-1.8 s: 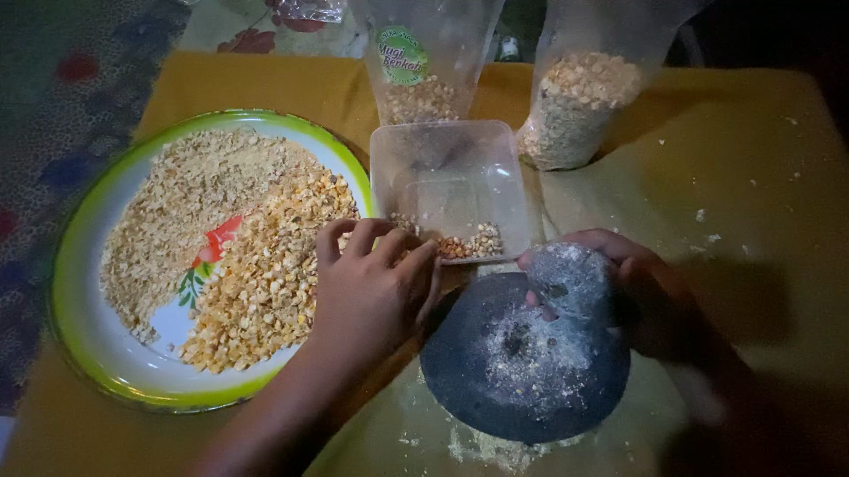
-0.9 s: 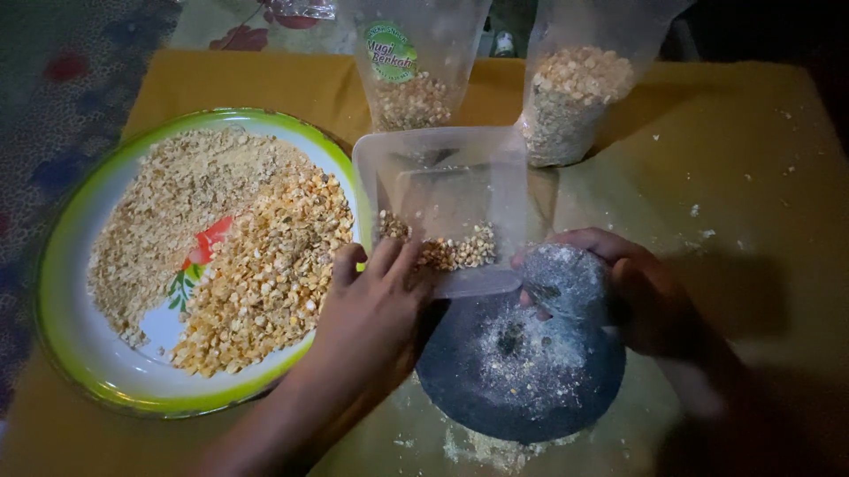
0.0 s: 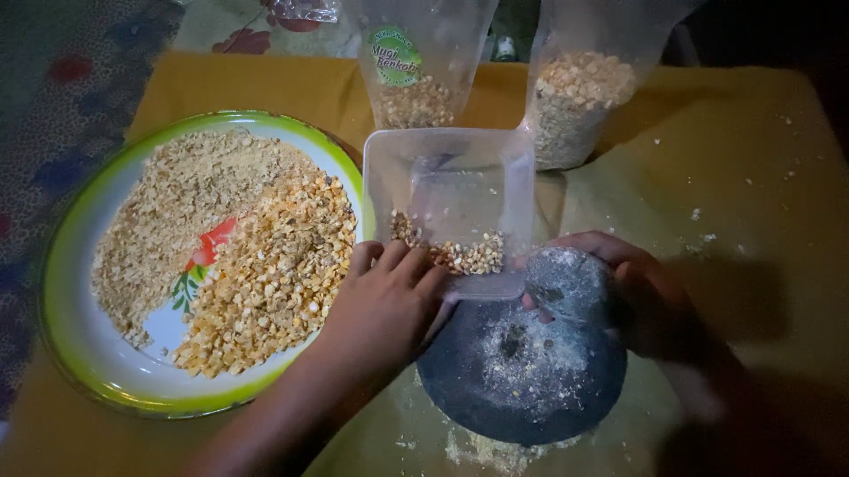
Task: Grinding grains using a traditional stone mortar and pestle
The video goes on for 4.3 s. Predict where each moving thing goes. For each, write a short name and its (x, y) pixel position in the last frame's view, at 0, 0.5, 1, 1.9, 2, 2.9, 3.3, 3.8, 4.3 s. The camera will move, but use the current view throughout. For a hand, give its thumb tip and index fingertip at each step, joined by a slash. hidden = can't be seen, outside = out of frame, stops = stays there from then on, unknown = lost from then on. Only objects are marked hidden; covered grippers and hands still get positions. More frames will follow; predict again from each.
left hand: (448, 300)/(443, 276) (458, 302)/(419, 264) (448, 301)/(425, 279) (436, 291)/(439, 281) (437, 288)/(437, 280) (426, 304)/(421, 287) (430, 304)/(426, 290) (431, 291)/(426, 284) (439, 298)/(433, 289)
right hand: (624, 270)/(549, 257) (624, 270)/(544, 253) (626, 266)/(546, 253) (629, 267)/(545, 256) (616, 269)/(539, 258) (616, 270)/(539, 259) (613, 272)/(541, 259) (604, 281)/(541, 266) (626, 263)/(540, 251)

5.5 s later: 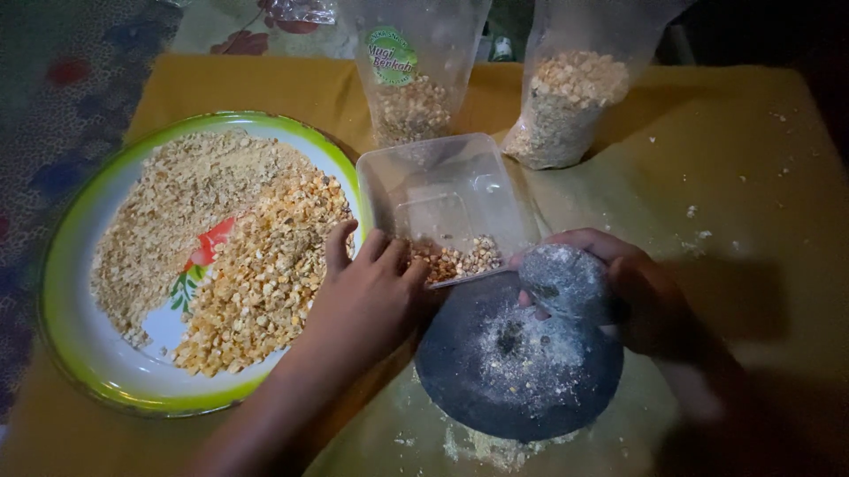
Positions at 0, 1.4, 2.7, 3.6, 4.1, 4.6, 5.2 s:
small round grey stone pestle: (564, 282) (563, 281) (564, 280) (568, 277) (583, 259) (581, 261) (555, 323)
left hand: (422, 287)/(409, 277) (386, 321)/(403, 298) (417, 293)/(427, 293) (496, 354)/(505, 336) (506, 373)/(526, 340) (503, 377)/(533, 321) (498, 374)/(509, 290)
right hand: (613, 271)/(530, 255) (614, 268)/(543, 250) (617, 270)/(541, 252) (619, 257)/(538, 243) (624, 232)/(549, 229) (622, 234)/(531, 247) (534, 366)/(526, 304)

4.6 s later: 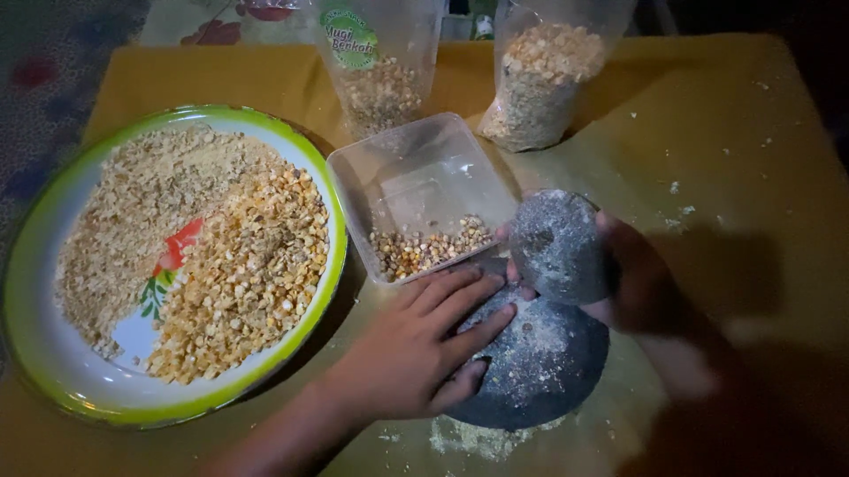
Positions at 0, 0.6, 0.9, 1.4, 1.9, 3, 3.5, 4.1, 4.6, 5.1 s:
small round grey stone pestle: (558, 246) (534, 312) (535, 312) (531, 313) (535, 311) (540, 290) (542, 287) (543, 292) (519, 327) (510, 335)
left hand: (484, 369)/(512, 310) (478, 366)/(486, 280) (479, 363)/(482, 270) (479, 365)/(479, 265) (478, 364)/(480, 267) (469, 343)/(476, 332) (474, 345)/(482, 325) (490, 386)/(482, 275) (479, 414)/(475, 270) (481, 411)/(474, 267)
right hand: (598, 216)/(508, 234) (514, 357)/(503, 294) (510, 351)/(495, 293) (504, 352)/(492, 297) (511, 351)/(500, 298) (526, 330)/(509, 282) (526, 325)/(505, 267) (525, 336)/(504, 273) (524, 369)/(499, 380) (492, 383)/(474, 324)

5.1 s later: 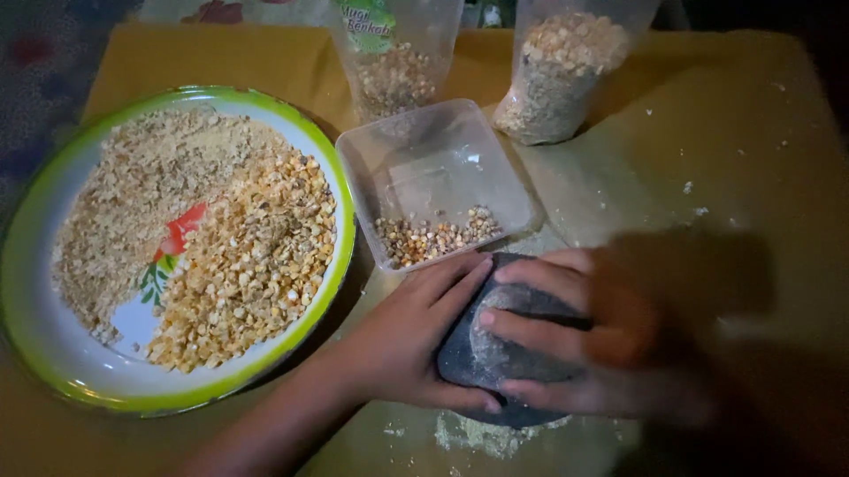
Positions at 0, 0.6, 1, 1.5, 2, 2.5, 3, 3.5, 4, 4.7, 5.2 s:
small round grey stone pestle: (528, 334) (518, 338) (513, 343) (511, 342) (518, 336) (552, 281) (587, 241) (579, 245) (599, 248) stops
left hand: (492, 410)/(490, 263) (494, 410)/(493, 267) (493, 404)/(492, 267) (491, 405)/(488, 263) (493, 412)/(495, 262) (493, 415)/(495, 267) (493, 414)/(498, 271) (496, 378)/(505, 296) (494, 344)/(503, 312) (495, 340)/(505, 322) (499, 345)/(502, 337)
right hand: (507, 382)/(492, 322) (487, 386)/(478, 333) (487, 392)/(471, 344) (483, 389)/(474, 339) (497, 384)/(473, 328) (581, 316)/(527, 257) (572, 254)/(567, 214) (556, 260)/(549, 220) (549, 294)/(542, 280) (523, 327)/(509, 324) (523, 328)/(522, 329)

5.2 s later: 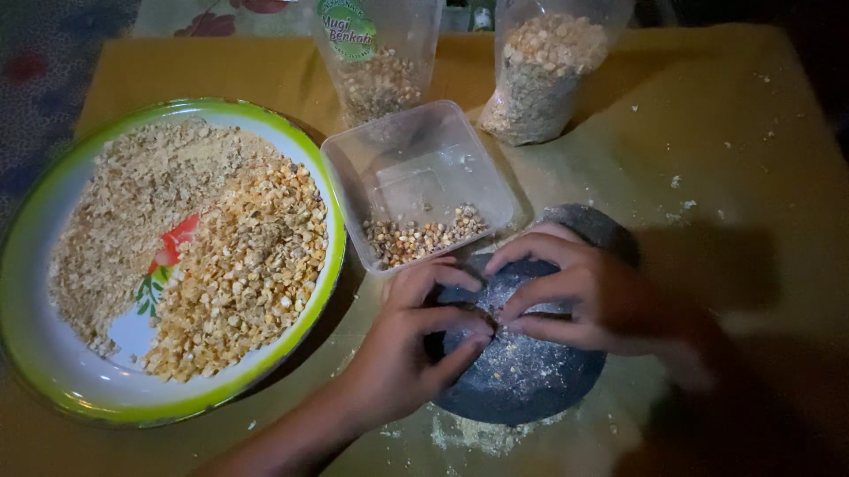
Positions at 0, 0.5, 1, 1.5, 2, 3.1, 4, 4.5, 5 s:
left hand: (486, 342)/(488, 335) (474, 335)/(480, 326) (298, 316)/(297, 316) (176, 334)/(171, 329) (184, 331)/(196, 330) (399, 244)/(397, 246) (415, 235)/(405, 233) (420, 228)/(412, 224) (409, 230)/(404, 235)
right hand: (509, 325)/(509, 326) (519, 311)/(520, 304) (384, 313)/(378, 300) (215, 314)/(217, 307) (215, 308)/(208, 305) (445, 219)/(443, 212) (451, 242)/(462, 226) (447, 237)/(461, 231) (455, 253)/(459, 238)

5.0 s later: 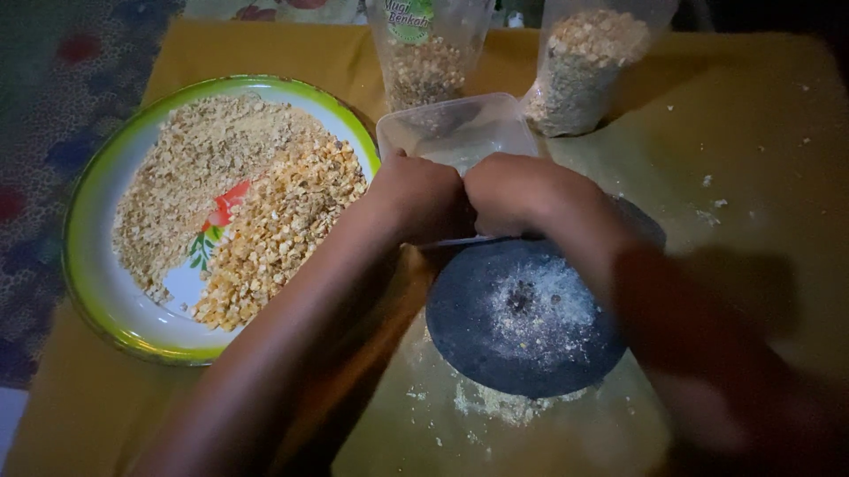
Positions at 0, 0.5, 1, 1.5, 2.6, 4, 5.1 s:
small round grey stone pestle: (637, 225) (637, 225) (637, 225) (637, 225) (617, 227) (635, 199) (610, 264)
left hand: (440, 207)/(435, 212) (468, 206)/(451, 205) (475, 216)/(483, 199) (505, 303)/(519, 289) (557, 351)/(573, 274) (526, 364)/(530, 249) (509, 374)/(514, 238)
right hand: (485, 227)/(489, 216) (473, 212)/(489, 207) (508, 186)/(502, 174) (546, 281)/(534, 274) (613, 243)/(617, 189) (629, 216)/(607, 176) (587, 305)/(588, 260)

